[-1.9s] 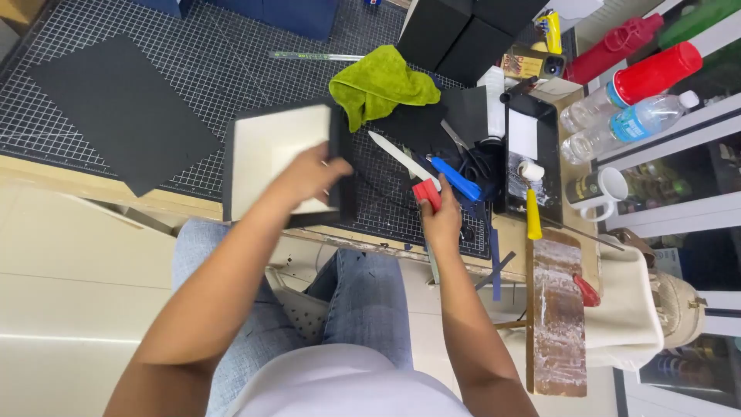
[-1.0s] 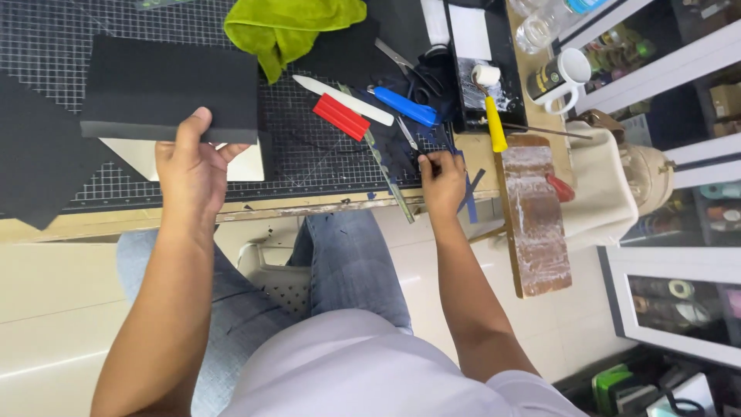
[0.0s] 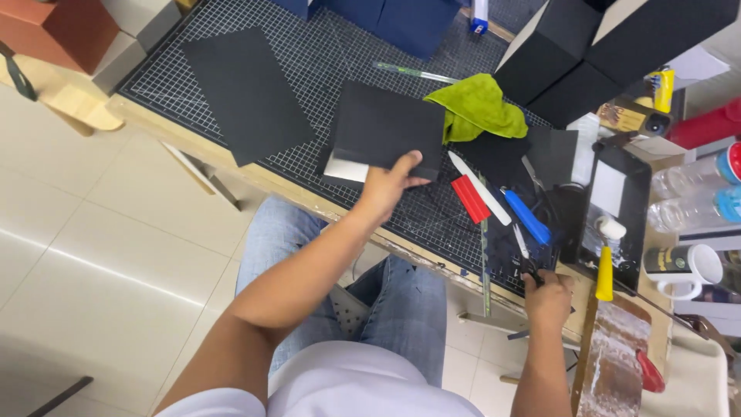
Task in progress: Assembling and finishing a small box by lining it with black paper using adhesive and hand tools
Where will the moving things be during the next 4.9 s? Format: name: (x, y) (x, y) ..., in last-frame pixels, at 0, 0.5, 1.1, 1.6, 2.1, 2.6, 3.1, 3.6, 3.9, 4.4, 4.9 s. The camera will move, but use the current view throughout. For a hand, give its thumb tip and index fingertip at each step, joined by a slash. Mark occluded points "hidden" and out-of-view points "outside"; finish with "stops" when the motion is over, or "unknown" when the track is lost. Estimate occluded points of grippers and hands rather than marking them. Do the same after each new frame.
black box with white interior: (386, 133) (380, 150) (378, 158) stops
small black-handled scissors: (527, 259) (550, 264) (455, 233) (454, 240) (438, 242) (451, 236) (421, 255) (414, 258) stops
left hand: (420, 151)/(409, 140) (414, 165)/(414, 154) (416, 178)/(411, 165) (414, 173)/(411, 157) (414, 179)/(413, 164) (414, 175)/(416, 161) (414, 177)/(414, 160) (410, 175)/(417, 162) stops
right hand: (526, 277)/(542, 274) (542, 282)/(559, 283) (438, 245)/(445, 245) (435, 254)/(439, 257) (420, 256)/(423, 261) (437, 243)/(429, 252) (415, 255)/(403, 269) (408, 259)/(397, 275) (405, 261)/(394, 276) stops

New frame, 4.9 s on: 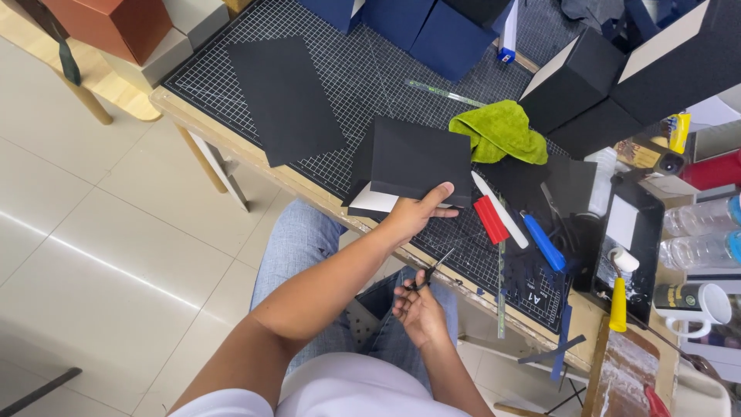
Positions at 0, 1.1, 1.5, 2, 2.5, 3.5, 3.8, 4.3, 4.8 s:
small black-handled scissors: (430, 272) (429, 272) (436, 273) (451, 273) (454, 268) (456, 266) (456, 266) (454, 266) (499, 247)
left hand: (449, 185)/(456, 177) (450, 186)/(455, 176) (450, 187)/(454, 175) (446, 205)/(443, 187) (450, 208)/(450, 195) (454, 206)/(454, 198) (452, 208)/(451, 193) (451, 207)/(447, 192) (447, 204)/(443, 190)
right hand: (423, 272)/(409, 285) (422, 272)/(407, 286) (423, 276)/(416, 281) (439, 286)/(430, 300) (444, 282)/(433, 293) (448, 279)/(440, 296) (448, 279)/(439, 295) (443, 276)/(439, 293) (469, 241)/(481, 239)

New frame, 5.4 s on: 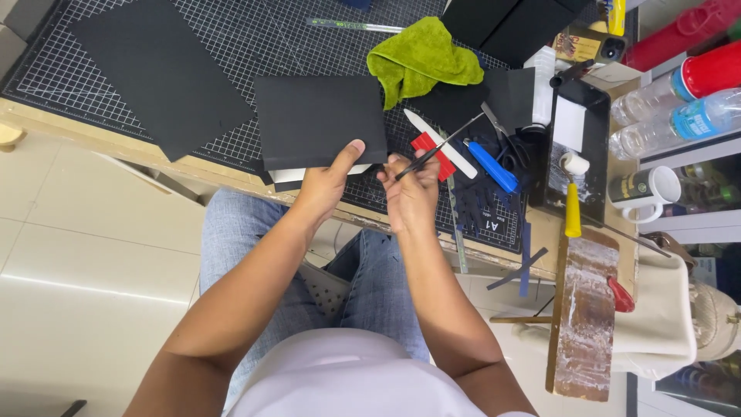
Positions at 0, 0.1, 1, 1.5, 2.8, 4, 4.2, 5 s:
black box with white interior: (322, 127) (321, 124) (321, 117) (319, 114) (341, 118) stops
small black-handled scissors: (431, 153) (428, 155) (415, 104) (412, 101) (344, 214) (349, 213) (365, 215) (485, 149)
left hand: (360, 145)/(352, 131) (360, 140)/(352, 127) (376, 132)/(353, 113) (375, 137)/(354, 123) (319, 168)/(316, 148) (318, 170)/(316, 152) (315, 170)/(314, 154) (305, 192)/(252, 136)
right hand: (387, 156)/(417, 154) (384, 161)/(412, 157) (383, 120)/(416, 106) (384, 118)/(412, 106) (338, 242)/(348, 249) (340, 236)/(355, 247) (353, 242)/(373, 242) (451, 163)/(459, 179)

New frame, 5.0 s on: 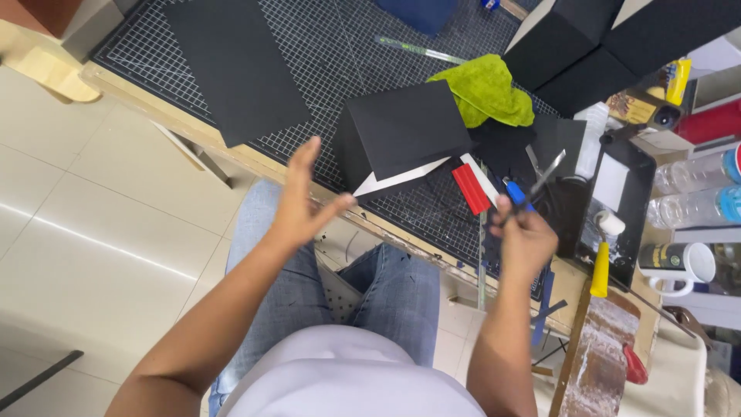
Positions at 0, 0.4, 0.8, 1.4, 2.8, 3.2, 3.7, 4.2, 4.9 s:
black box with white interior: (402, 137) (406, 130) (379, 186) (389, 176) (397, 169) (400, 174) (401, 171) (400, 175) (400, 178)
small black-handled scissors: (533, 191) (526, 246) (516, 234) (513, 240) stops
glue roller with yellow handle: (602, 253) (602, 253) (602, 253) (602, 253) (602, 253) (602, 253) (607, 246) (634, 218) (645, 234)
left hand: (356, 199)/(319, 138) (356, 123)/(357, 81) (378, 127)/(380, 122) (359, 87)/(389, 38) (463, 121)/(481, 77) (458, 133)/(467, 115) (466, 113)/(467, 110) (448, 134)/(466, 116) (446, 133)/(464, 115)
right hand: (495, 198)/(500, 214) (512, 259)/(521, 260) (512, 250)/(517, 244) (452, 177)/(465, 164) (444, 199)/(442, 195) (446, 212)/(445, 200) (598, 254)/(629, 258) (635, 230)/(641, 224) (657, 241)/(659, 240)

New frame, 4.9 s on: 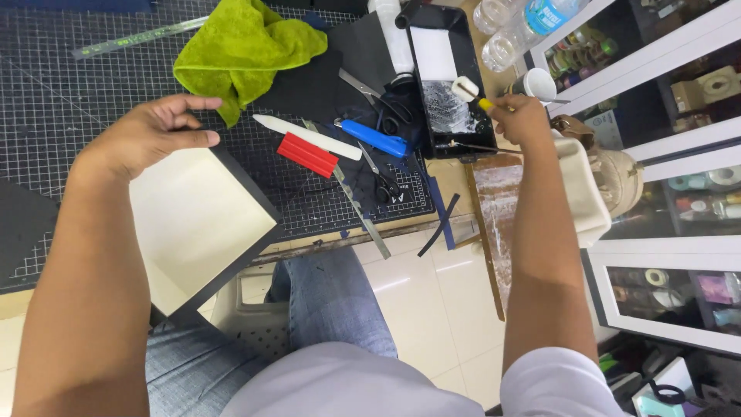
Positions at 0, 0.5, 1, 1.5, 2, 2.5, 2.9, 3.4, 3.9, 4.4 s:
black box with white interior: (195, 226) (194, 225) (198, 225) (198, 221) (206, 218) (209, 217) (210, 216) (207, 218) (204, 220) (198, 223)
glue roller with yellow handle: (482, 102) (451, 101) (395, 145) (286, 215) (262, 189) (228, 156) (233, 155) (250, 172) (266, 187) (302, 219)
left hand: (212, 141)/(223, 105) (205, 133)/(217, 104) (175, 104)/(206, 106) (174, 100)/(206, 103) (175, 97)/(191, 92) (169, 97)/(180, 93) (167, 96)/(181, 92) (161, 95)/(174, 93) (165, 95)/(184, 91) (153, 88)/(182, 76)
right hand: (489, 109)/(492, 104) (454, 112)/(456, 101) (418, 176)/(420, 144) (312, 241)/(298, 214) (285, 213)/(274, 183) (250, 178)/(240, 150) (256, 176)/(246, 150) (271, 192)/(264, 165) (290, 208)/(281, 179) (329, 243)/(318, 213)

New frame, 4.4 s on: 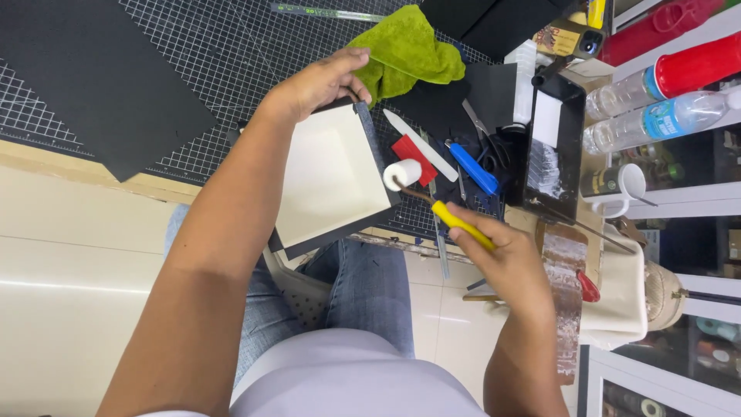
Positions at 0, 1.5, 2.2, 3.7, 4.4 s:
glue roller with yellow handle: (437, 206) (439, 220) (452, 223) (451, 212) (482, 205)
right hand: (455, 235)/(450, 207) (454, 247)/(450, 218) (468, 255)/(469, 226) (463, 244)/(468, 214) (495, 230)/(497, 209)

